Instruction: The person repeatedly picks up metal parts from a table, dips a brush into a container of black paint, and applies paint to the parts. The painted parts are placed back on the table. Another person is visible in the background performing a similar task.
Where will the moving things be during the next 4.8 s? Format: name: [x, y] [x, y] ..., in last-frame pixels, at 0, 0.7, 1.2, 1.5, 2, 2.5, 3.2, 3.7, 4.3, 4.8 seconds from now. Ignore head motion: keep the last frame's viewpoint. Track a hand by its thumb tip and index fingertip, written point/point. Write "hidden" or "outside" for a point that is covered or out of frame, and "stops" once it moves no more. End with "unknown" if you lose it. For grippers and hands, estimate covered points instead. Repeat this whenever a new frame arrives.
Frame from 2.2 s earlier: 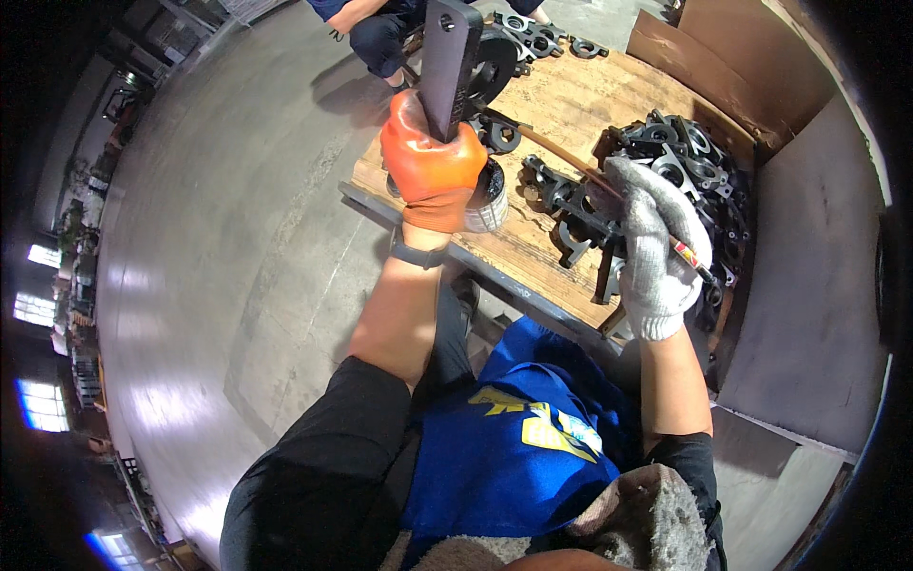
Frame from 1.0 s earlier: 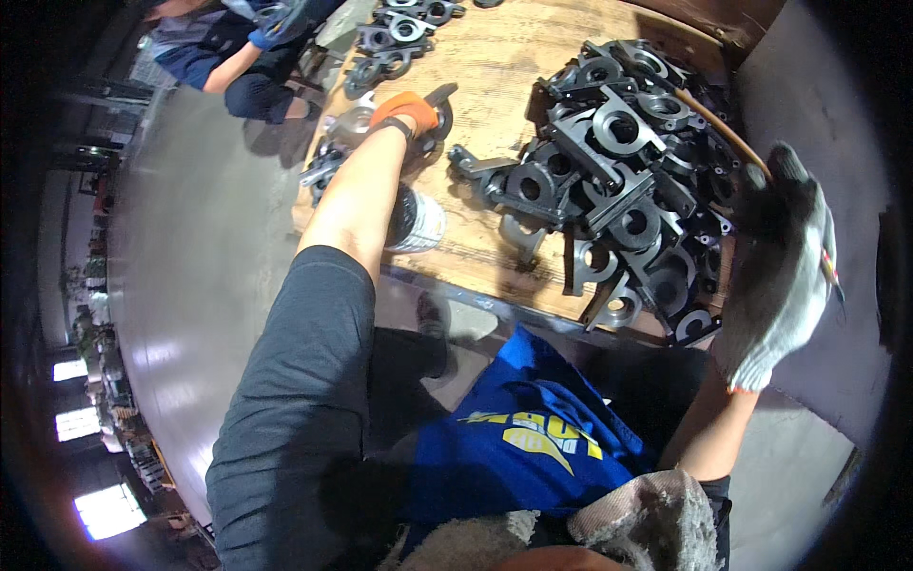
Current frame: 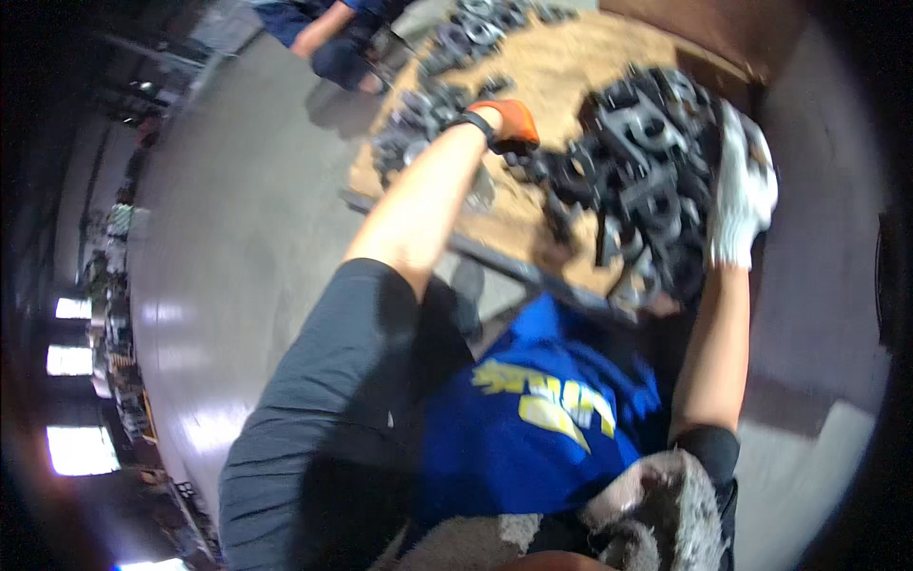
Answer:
long wooden paintbrush: [743, 138] [758, 164] [757, 165] [753, 158] [708, 120] [575, 98] [562, 90] [555, 83] [573, 87] [585, 93]
black metal bearing housing: [561, 228] [596, 213] [585, 215] [574, 193] [487, 59] [400, 55] [397, 53] stops
left hand: [531, 148]/[521, 148] [601, 188]/[607, 196] [586, 194]/[594, 198] [578, 175]/[579, 178] [495, 103]/[491, 86] [421, 98]/[380, 57] [415, 100]/[369, 58] [412, 101]/[378, 61] [411, 103]/[361, 64] [412, 102]/[369, 62]
right hand: [731, 134]/[729, 113] [769, 171]/[768, 154] [767, 179]/[773, 163] [764, 162]/[761, 150] [757, 138]/[737, 115] [620, 108]/[596, 80] [607, 114]/[588, 75] [609, 92]/[578, 79] [622, 102]/[603, 76] [648, 90]/[608, 79]

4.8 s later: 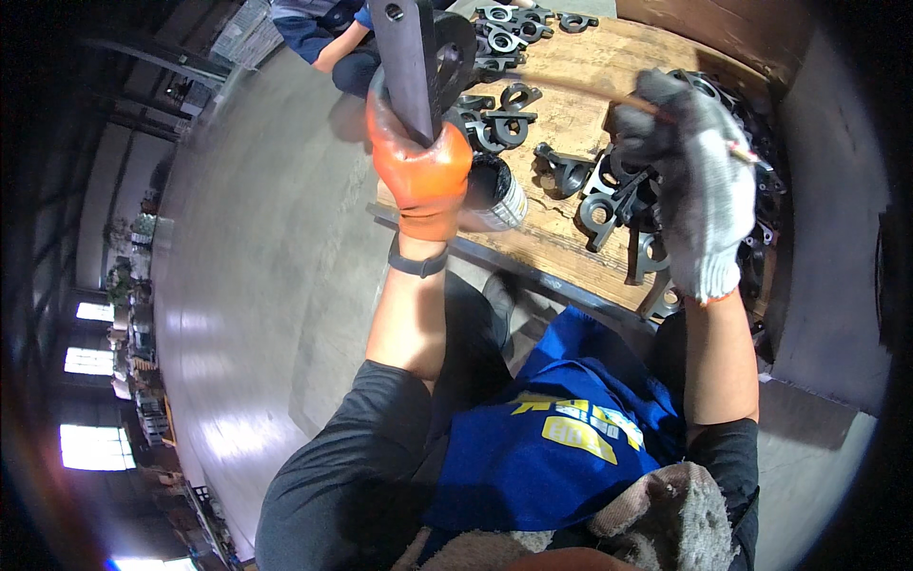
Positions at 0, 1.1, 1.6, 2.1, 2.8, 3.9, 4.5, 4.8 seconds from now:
long wooden paintbrush: [628, 101] [505, 157] [536, 150] [577, 59] [533, 76] [531, 72] [531, 116] [486, 143]
black metal bearing housing: [422, 66] [365, 130] [342, 100] [370, 99] [396, 104] [395, 108] [396, 80] [389, 77]
left hand: [444, 111]/[397, 70] [410, 160]/[402, 166] [376, 124]/[354, 109] [366, 142]/[366, 162] [386, 149]/[413, 130] [385, 158]/[417, 143] [417, 124]/[410, 97] [415, 128]/[381, 91]
right hand: [692, 98]/[648, 86] [496, 160]/[504, 159] [516, 153]/[527, 153] [653, 49]/[619, 38] [547, 77]/[525, 53] [578, 67]/[554, 40] [607, 129]/[583, 90] [538, 175]/[518, 121]

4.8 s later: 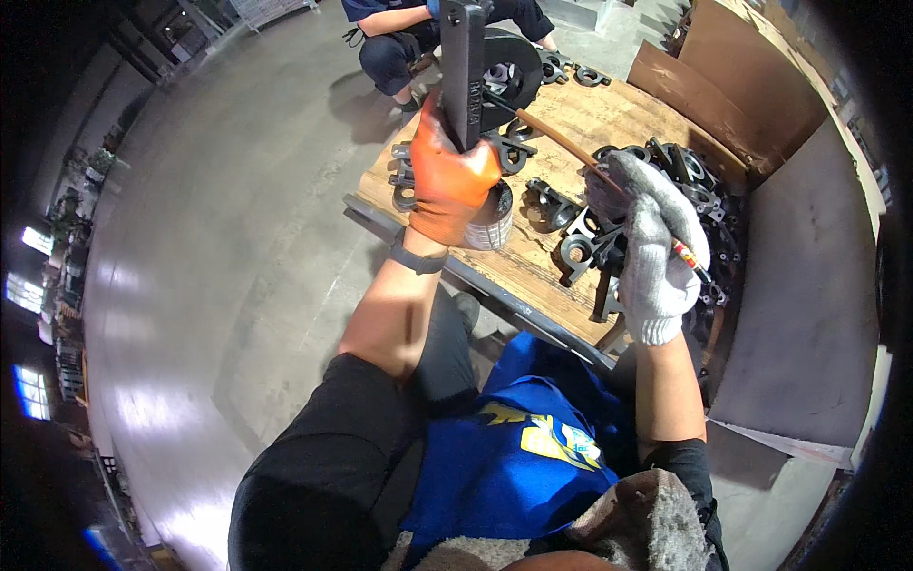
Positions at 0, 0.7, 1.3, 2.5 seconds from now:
long wooden paintbrush: [596, 168] [626, 169] [632, 178] [626, 144]
black metal bearing housing: [481, 74] [475, 73] [477, 77] [490, 122]
left hand: [487, 130]/[467, 84] [477, 132]/[436, 78] [476, 136]/[441, 84] [470, 146]/[478, 157]
right hand: [639, 207]/[623, 161] [685, 210]/[666, 170] [676, 216]/[667, 166] [677, 153]/[657, 132]

